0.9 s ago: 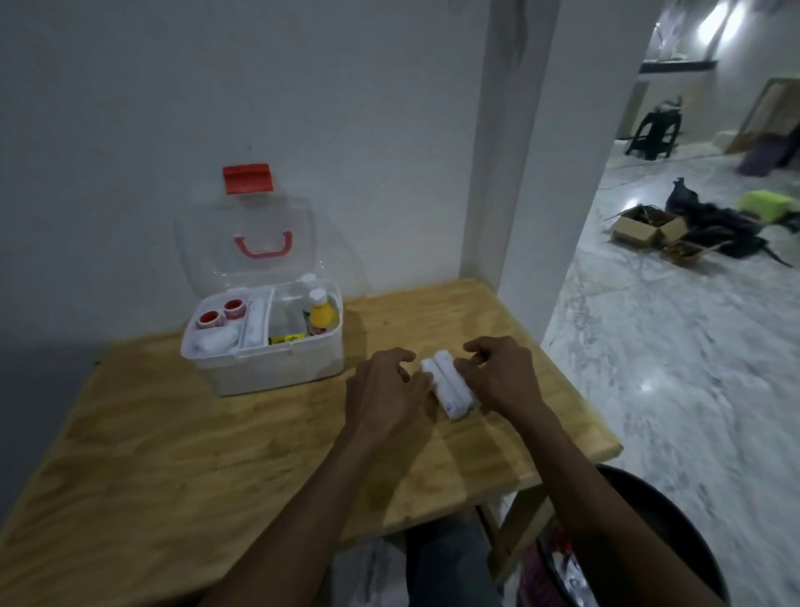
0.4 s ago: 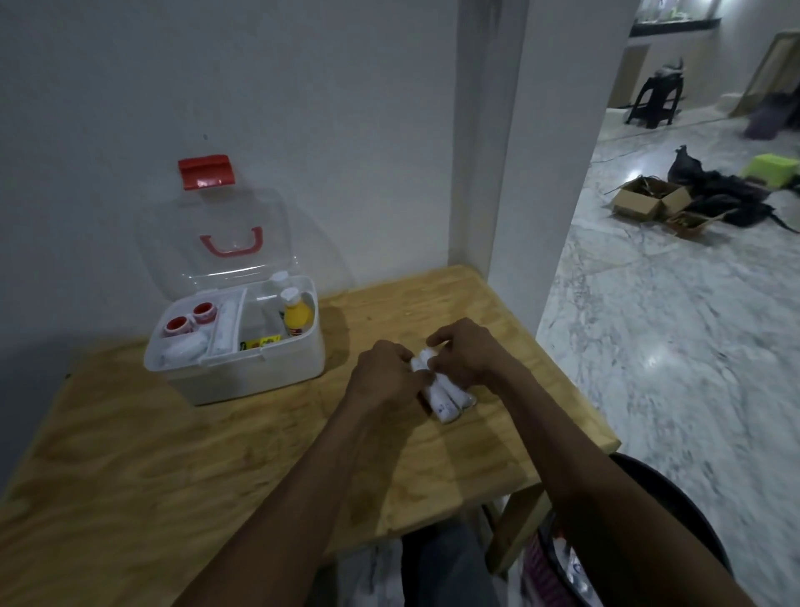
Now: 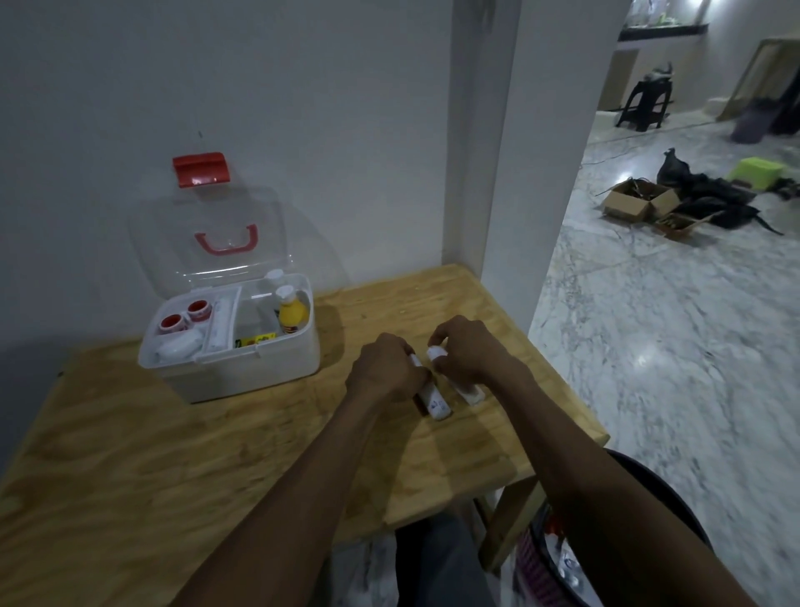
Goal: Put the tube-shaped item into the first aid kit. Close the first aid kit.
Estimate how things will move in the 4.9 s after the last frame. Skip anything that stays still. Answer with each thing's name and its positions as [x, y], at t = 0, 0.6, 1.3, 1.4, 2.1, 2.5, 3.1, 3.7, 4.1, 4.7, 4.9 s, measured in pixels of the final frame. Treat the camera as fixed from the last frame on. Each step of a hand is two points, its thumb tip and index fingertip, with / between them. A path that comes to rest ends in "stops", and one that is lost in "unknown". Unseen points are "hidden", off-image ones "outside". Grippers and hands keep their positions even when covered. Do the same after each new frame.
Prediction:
white wrapped bandage roll: [429, 392] [361, 360] [251, 310] [261, 313] [279, 329] stops
white wrapped bandage roll: [458, 377] [403, 330] [283, 302] [287, 307] [295, 325] stops
white first aid kit with clear lid and red latch: [229, 323] [229, 323] [229, 323] [229, 323] [229, 323] [229, 323] [229, 323] [229, 323] [231, 307] [220, 317] [221, 323]
left hand: [429, 366]/[419, 367] [355, 336]/[353, 311] [244, 297]/[238, 276] [255, 303]/[249, 284] [264, 318]/[273, 312] [261, 318]/[268, 304] [251, 315]/[248, 294] [135, 249]/[105, 239] [126, 203]/[125, 214] [105, 236]/[140, 259] [124, 271]/[132, 280]
right hand: [433, 352]/[433, 342] [399, 299]/[405, 289] [273, 279]/[282, 270] [274, 286]/[284, 277] [285, 312]/[291, 305] [284, 310]/[290, 298] [281, 300]/[289, 282] [263, 207]/[293, 189] [267, 182]/[290, 174] [267, 222]/[281, 214] [272, 251]/[288, 232]

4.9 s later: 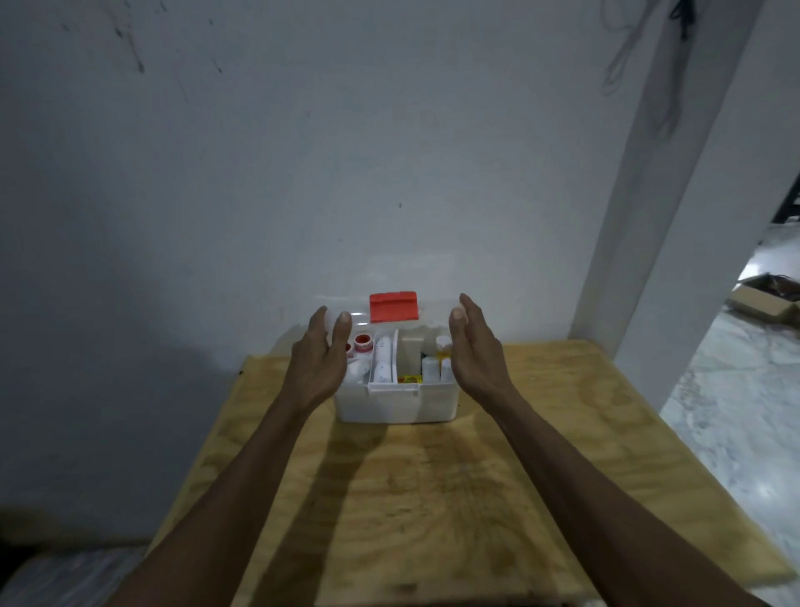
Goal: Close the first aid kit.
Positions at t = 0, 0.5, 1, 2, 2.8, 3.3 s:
white first aid kit with clear lid and red latch: [395, 360] [395, 368] [393, 372] [393, 368] [393, 343] [393, 346]
left hand: [350, 307]/[334, 312] [355, 347]/[333, 330] [370, 342]/[332, 325] [387, 378]/[342, 341] [388, 350]/[345, 316] [394, 349]/[351, 321]
right hand: [459, 309]/[463, 293] [443, 347]/[449, 330] [420, 345]/[436, 330] [402, 380]/[438, 331] [402, 350]/[433, 310] [401, 350]/[430, 307]

